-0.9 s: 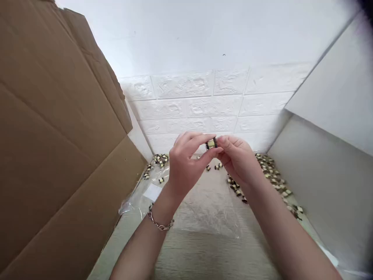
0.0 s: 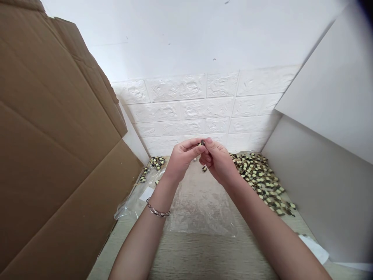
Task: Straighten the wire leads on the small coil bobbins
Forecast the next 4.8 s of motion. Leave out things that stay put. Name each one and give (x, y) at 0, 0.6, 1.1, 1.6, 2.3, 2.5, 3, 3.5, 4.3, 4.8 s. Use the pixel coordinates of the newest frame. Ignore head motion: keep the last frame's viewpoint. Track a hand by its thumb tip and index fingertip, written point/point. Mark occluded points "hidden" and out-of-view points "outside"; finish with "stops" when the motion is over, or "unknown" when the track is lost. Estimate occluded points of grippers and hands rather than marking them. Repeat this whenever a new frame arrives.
small black and yellow coil bobbin: (202, 145) (204, 146) (213, 183) stops
small black and yellow coil bobbin: (204, 169) (204, 169) (204, 169) (205, 163) (216, 162) (213, 163) (204, 165) (205, 181) (206, 196) (206, 196)
small black and yellow coil bobbin: (195, 159) (195, 159) (195, 159) (195, 159) (195, 159) (195, 159) (195, 159) (195, 159) (196, 156) (176, 147)
left hand: (206, 147)/(207, 142) (195, 140)/(201, 139) (204, 171)/(207, 162) (205, 166)/(205, 162) (213, 169)/(214, 156) (213, 170)/(213, 157) (212, 169)/(209, 163) (205, 194)/(202, 191) (200, 181)/(195, 182) (197, 156)/(188, 154)
right hand: (208, 138)/(207, 153) (207, 143)/(213, 156) (209, 179)/(217, 184) (212, 158)/(217, 166) (223, 144)/(215, 154) (220, 149)/(218, 158) (208, 144)/(208, 150) (215, 165)/(215, 162) (200, 152)/(202, 151) (206, 140)/(208, 145)

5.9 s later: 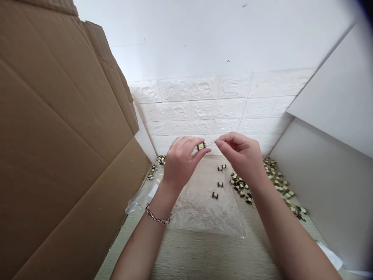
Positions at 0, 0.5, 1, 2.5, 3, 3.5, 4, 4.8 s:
small black and yellow coil bobbin: (201, 146) (205, 148) (195, 145) (204, 144) (206, 145) (207, 146) stops
left hand: (209, 150)/(205, 142) (210, 154)/(207, 146) (203, 148)/(197, 142) (210, 148)/(207, 141) (211, 148)/(208, 141) (212, 149)/(209, 142) (213, 149)/(211, 142) (212, 150)/(213, 143)
right hand: (218, 143)/(216, 146) (220, 143)/(216, 145) (229, 136)/(227, 138) (216, 139)/(214, 146) (217, 138)/(210, 141) (217, 139)/(214, 147) (221, 138)/(222, 152) (212, 144)/(213, 148)

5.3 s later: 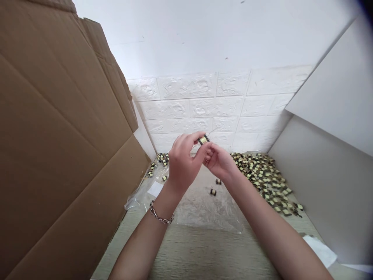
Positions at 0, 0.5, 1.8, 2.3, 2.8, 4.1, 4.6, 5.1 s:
small black and yellow coil bobbin: (203, 140) (206, 143) (208, 155) (203, 150) (202, 144) (212, 149) (206, 146) (207, 147)
left hand: (209, 144)/(207, 136) (212, 147)/(208, 140) (212, 145)/(214, 141) (203, 139)/(203, 141) (195, 134)/(195, 137) (214, 156)/(215, 145) (213, 150)/(212, 143) (212, 150)/(210, 143)
right hand: (208, 142)/(208, 145) (219, 135)/(213, 138) (213, 141)/(213, 150) (215, 138)/(212, 146) (217, 138)/(214, 146) (220, 136)/(217, 144) (220, 137)/(218, 144) (216, 139)/(215, 147)

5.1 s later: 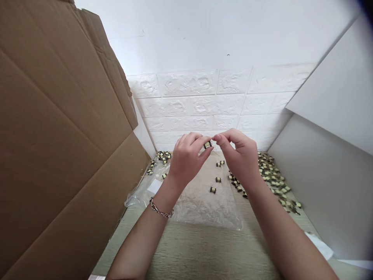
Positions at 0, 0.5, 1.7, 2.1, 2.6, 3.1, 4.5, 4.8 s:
small black and yellow coil bobbin: (207, 145) (206, 143) (200, 139) (203, 141) (208, 143) stops
left hand: (212, 148)/(211, 140) (212, 146)/(210, 139) (207, 141)/(203, 132) (209, 143)/(206, 134) (212, 147)/(212, 138) (212, 147)/(212, 138) (210, 144)/(206, 139) (210, 145)/(207, 140)
right hand: (217, 137)/(216, 144) (219, 138)/(217, 145) (208, 150)/(208, 145) (218, 141)/(216, 144) (221, 138)/(219, 140) (225, 135)/(223, 137) (212, 140)/(208, 137) (213, 138)/(207, 139)

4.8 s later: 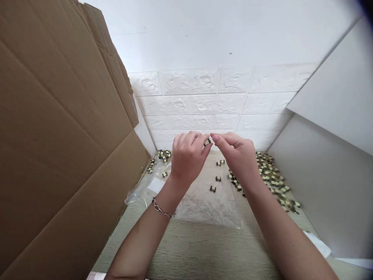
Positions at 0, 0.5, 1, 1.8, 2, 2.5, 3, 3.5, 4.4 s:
small black and yellow coil bobbin: (207, 142) (208, 143) (209, 141) (215, 144) (207, 139) stops
left hand: (212, 144)/(208, 139) (213, 145)/(210, 139) (215, 145)/(212, 136) (219, 148)/(219, 139) (213, 143)/(212, 135) (212, 143)/(211, 135) (214, 144)/(211, 135) (214, 143)/(213, 136) (216, 147)/(204, 128)
right hand: (215, 137)/(208, 137) (217, 136)/(211, 139) (226, 132)/(220, 137) (218, 137)/(216, 145) (213, 138)/(212, 143) (219, 132)/(211, 139) (219, 134)/(214, 140) (216, 135)/(213, 146) (215, 140)/(205, 138)

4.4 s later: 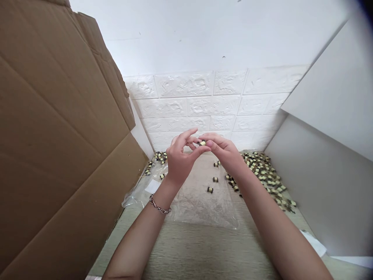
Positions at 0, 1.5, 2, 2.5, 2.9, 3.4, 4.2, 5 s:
small black and yellow coil bobbin: (202, 143) (207, 149) (201, 145) (197, 142) (200, 141) (201, 141) (199, 142) (199, 143)
left hand: (209, 148)/(197, 130) (209, 156)/(211, 143) (208, 150)/(207, 142) (205, 146)/(201, 138) (207, 146)/(203, 137) (202, 144)/(204, 135) (197, 146)/(203, 140) (200, 146)/(203, 141)
right hand: (208, 141)/(198, 140) (207, 143)/(201, 150) (215, 133)/(202, 145) (207, 144)/(207, 143) (210, 141)/(207, 144) (211, 139)/(208, 141) (207, 142)/(204, 144) (207, 143)/(204, 145)

